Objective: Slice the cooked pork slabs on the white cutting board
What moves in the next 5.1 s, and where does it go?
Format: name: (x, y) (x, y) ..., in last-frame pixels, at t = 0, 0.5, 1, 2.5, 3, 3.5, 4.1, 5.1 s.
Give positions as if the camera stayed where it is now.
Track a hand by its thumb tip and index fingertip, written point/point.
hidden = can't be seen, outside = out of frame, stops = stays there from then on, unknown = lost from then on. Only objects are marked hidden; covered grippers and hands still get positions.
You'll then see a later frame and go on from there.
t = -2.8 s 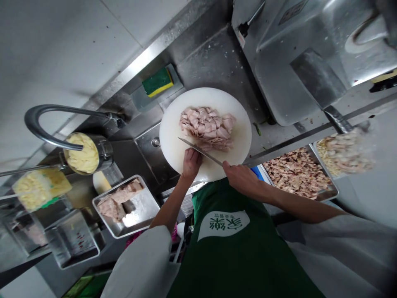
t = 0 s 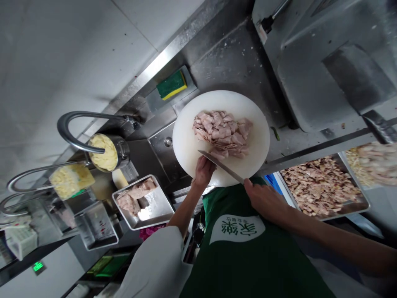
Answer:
steel kitchen cleaver: (222, 166) (199, 152) (220, 166) (201, 153) (211, 163) (201, 157) (197, 150) (207, 161)
right hand: (249, 187)/(243, 186) (229, 170)/(225, 168) (248, 187)/(241, 186) (229, 172)/(224, 170) (237, 182)/(233, 181) (237, 182)/(232, 179) (226, 169)/(222, 167) (232, 178)/(228, 178)

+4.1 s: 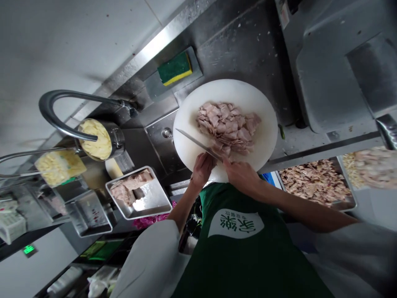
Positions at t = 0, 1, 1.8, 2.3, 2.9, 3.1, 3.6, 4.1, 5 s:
steel kitchen cleaver: (200, 144) (209, 156) (217, 151) (232, 151) (229, 144) (220, 152) (225, 147) (227, 156) (226, 164)
cooked pork slab: (208, 160) (206, 162) (192, 166) (205, 172) (206, 162) (204, 164) (206, 164) (209, 156) (209, 159)
left hand: (214, 162)/(215, 157) (214, 163)/(215, 159) (197, 175)/(187, 163) (199, 176)/(208, 169) (209, 175)/(204, 160) (202, 177)/(196, 164) (208, 172)/(205, 164) (214, 160)/(218, 154) (215, 158)/(218, 156)
right hand: (230, 166)/(225, 163) (235, 176)/(230, 175) (240, 172)/(241, 169) (255, 171)/(257, 169) (247, 167)/(250, 162) (238, 175)/(241, 171) (244, 170)/(246, 166) (245, 183)/(248, 181) (246, 188)/(250, 187)

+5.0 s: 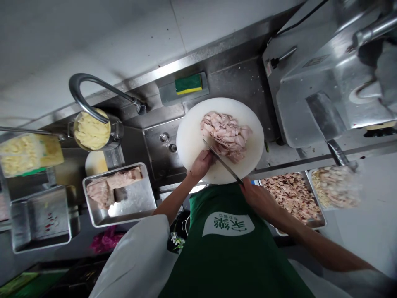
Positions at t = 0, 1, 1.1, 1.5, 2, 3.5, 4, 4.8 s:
steel kitchen cleaver: (222, 162) (220, 158) (214, 153) (207, 134) (209, 149) (212, 154) (200, 139) (204, 146)
right hand: (238, 183)/(241, 184) (236, 179)/(239, 180) (229, 174)/(232, 174) (224, 157)/(227, 156) (232, 176)/(234, 176) (233, 178)/(235, 179) (217, 160)/(219, 158) (224, 168)/(227, 167)

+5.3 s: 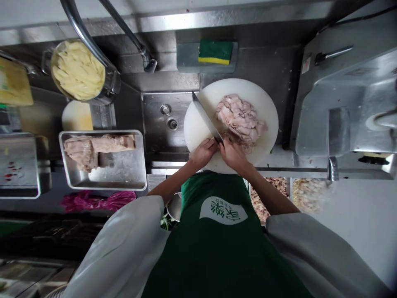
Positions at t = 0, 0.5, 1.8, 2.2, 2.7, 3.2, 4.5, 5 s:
steel kitchen cleaver: (206, 117) (212, 127) (205, 125) (221, 150) (213, 136) (207, 124) (201, 126) (197, 124)
right hand: (222, 147)/(223, 147) (225, 157)/(226, 157) (222, 154)/(222, 154) (236, 175)/(237, 176) (230, 164)/(230, 163) (222, 151)/(222, 149) (219, 152)/(220, 152) (217, 150)/(218, 150)

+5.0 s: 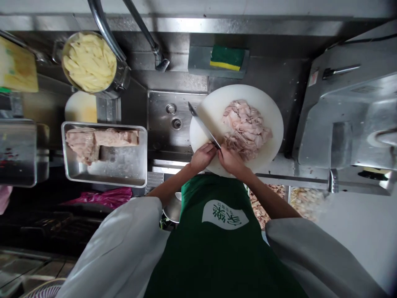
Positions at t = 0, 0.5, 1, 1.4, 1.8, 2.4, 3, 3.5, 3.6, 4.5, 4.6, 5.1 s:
steel kitchen cleaver: (203, 125) (217, 132) (222, 133) (233, 125) (221, 132) (228, 141) (227, 142) (230, 145) (226, 141) (207, 116) (218, 129) (206, 119)
cooked pork slab: (210, 150) (209, 149) (212, 146) (211, 147) (211, 145) (213, 144) stops
left hand: (216, 154)/(217, 152) (212, 160)/(215, 152) (218, 155)/(223, 149) (231, 167)/(233, 165) (219, 153)/(219, 150) (223, 147)/(224, 144) stops
right hand: (221, 152)/(222, 152) (233, 158)/(233, 159) (237, 158)/(236, 158) (247, 149)/(248, 150) (237, 157)/(237, 157) (246, 169)/(245, 167) (242, 165)/(240, 164) (249, 171)/(248, 169) (242, 164)/(241, 163) (228, 143)/(228, 144) (239, 154)/(240, 155) (228, 146)/(229, 146)

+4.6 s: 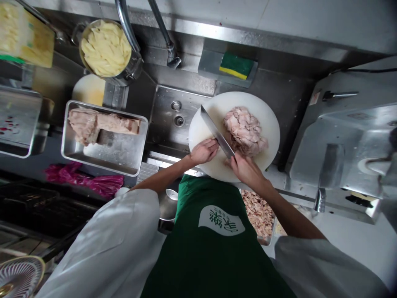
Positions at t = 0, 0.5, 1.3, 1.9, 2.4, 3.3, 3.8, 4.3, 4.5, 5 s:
steel kitchen cleaver: (216, 132) (207, 120) (221, 142) (220, 141) (213, 127) (221, 146) (223, 148) (208, 125) (216, 136) (199, 123)
right hand: (232, 158)/(233, 160) (223, 149)/(225, 150) (239, 168)/(241, 170) (238, 167)/(239, 169) (227, 151)/(228, 153) (234, 168)/(235, 171) (240, 173)/(242, 176) (223, 147)/(224, 149) (232, 163)/(234, 165) (218, 150)/(220, 152)

